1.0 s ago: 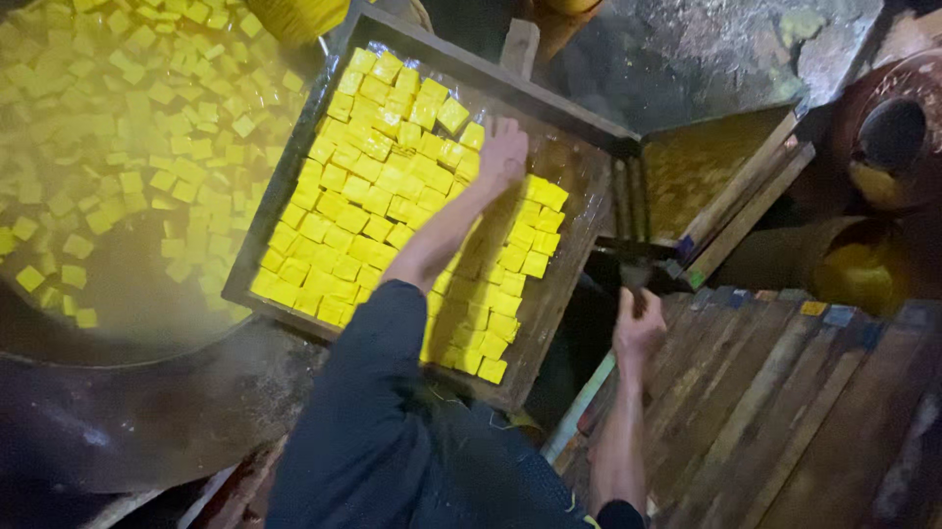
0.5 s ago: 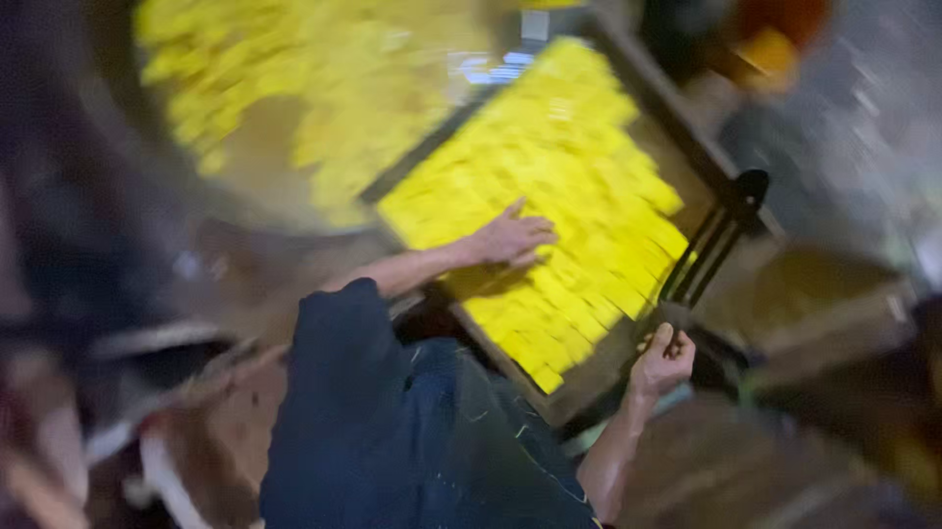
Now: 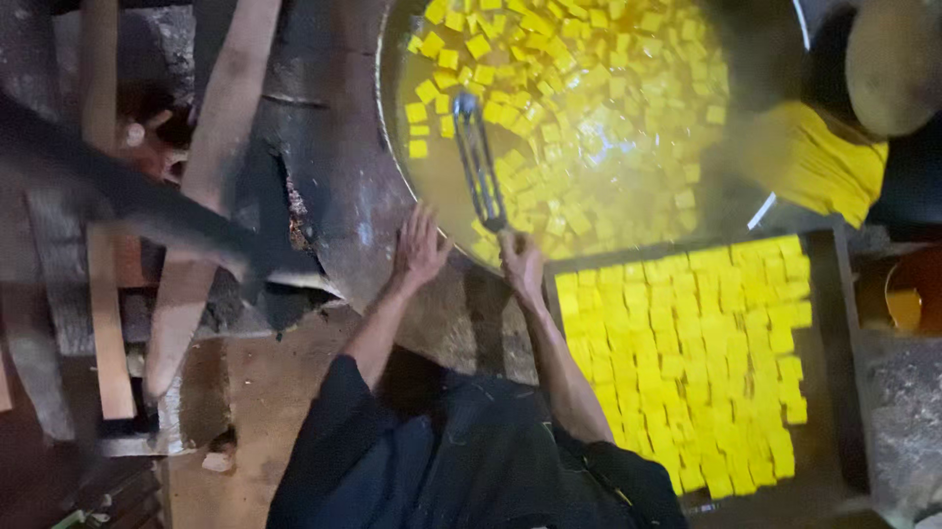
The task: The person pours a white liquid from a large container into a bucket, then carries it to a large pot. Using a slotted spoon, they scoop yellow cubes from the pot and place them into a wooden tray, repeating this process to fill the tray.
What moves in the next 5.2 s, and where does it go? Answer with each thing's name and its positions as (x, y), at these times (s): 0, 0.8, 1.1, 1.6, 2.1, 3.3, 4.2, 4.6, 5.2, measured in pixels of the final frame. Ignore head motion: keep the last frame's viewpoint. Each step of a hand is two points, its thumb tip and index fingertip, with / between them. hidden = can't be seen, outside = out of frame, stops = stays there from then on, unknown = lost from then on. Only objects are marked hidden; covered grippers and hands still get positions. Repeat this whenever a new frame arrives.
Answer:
black slotted spatula: (480, 169) (456, 105) (469, 132) (489, 185) (523, 142) (744, 445) (803, 454) (809, 471) outside
row of yellow tofu cubes: hidden hidden hidden (492, 163) (537, 114) (783, 431) (796, 391) (796, 391) hidden
left hand: (457, 230)/(438, 196) (465, 236)/(442, 203) (466, 245)/(444, 210) (467, 249)/(445, 212) (460, 256)/(440, 224) (482, 250)/(476, 219) (772, 352)/(798, 335) (798, 363)/(828, 361) (764, 388)/(783, 382)
right hand: (500, 225)/(506, 235) (454, 115)/(472, 123) (474, 168)/(485, 178) (483, 191)/(481, 213) (510, 145)/(516, 161) (757, 506)/(768, 513) (789, 489)/(812, 486) (798, 501)/(820, 498) outside

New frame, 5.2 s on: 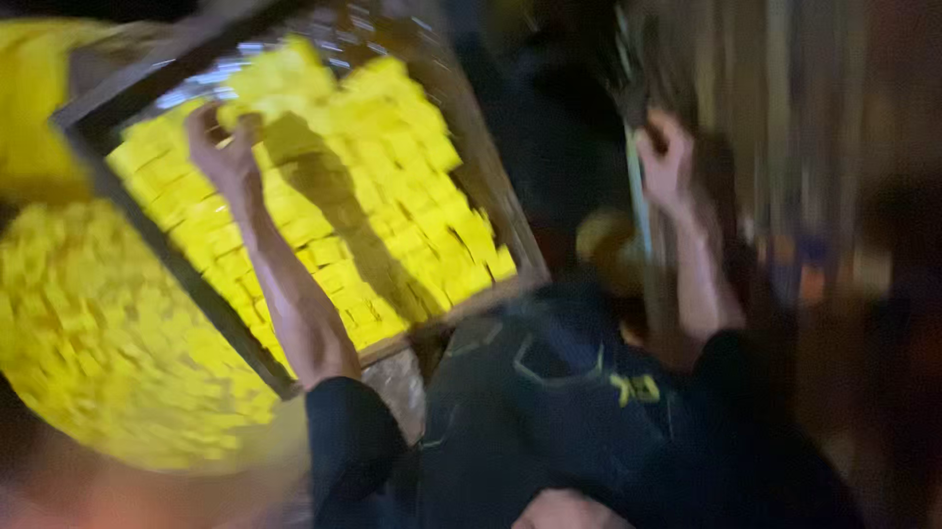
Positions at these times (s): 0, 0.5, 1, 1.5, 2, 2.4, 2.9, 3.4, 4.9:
black slotted spatula: (636, 81) (734, 208) (374, 74) (185, 492) (198, 416) (151, 455) (109, 296) (251, 47) (106, 322)
yellow tofu cube: hidden hidden hidden hidden hidden (103, 485) (13, 319) (152, 85) hidden
left hand: (242, 99)/(217, 82) (572, 258)/(573, 215) (185, 483)/(176, 488) (271, 482)/(259, 482) (290, 436)/(281, 440) (300, 427)/(293, 432) (309, 440)/(302, 442) (150, 338)/(127, 336) (244, 424)/(229, 431)
right hand: (632, 127)/(643, 101) (704, 246)/(722, 228) (435, 145)/(450, 147) (205, 477)/(230, 450) (206, 415)/(219, 392) (174, 443)/(193, 424) (206, 284)/(214, 270) (330, 58)/(349, 30) (225, 314)/(235, 307)

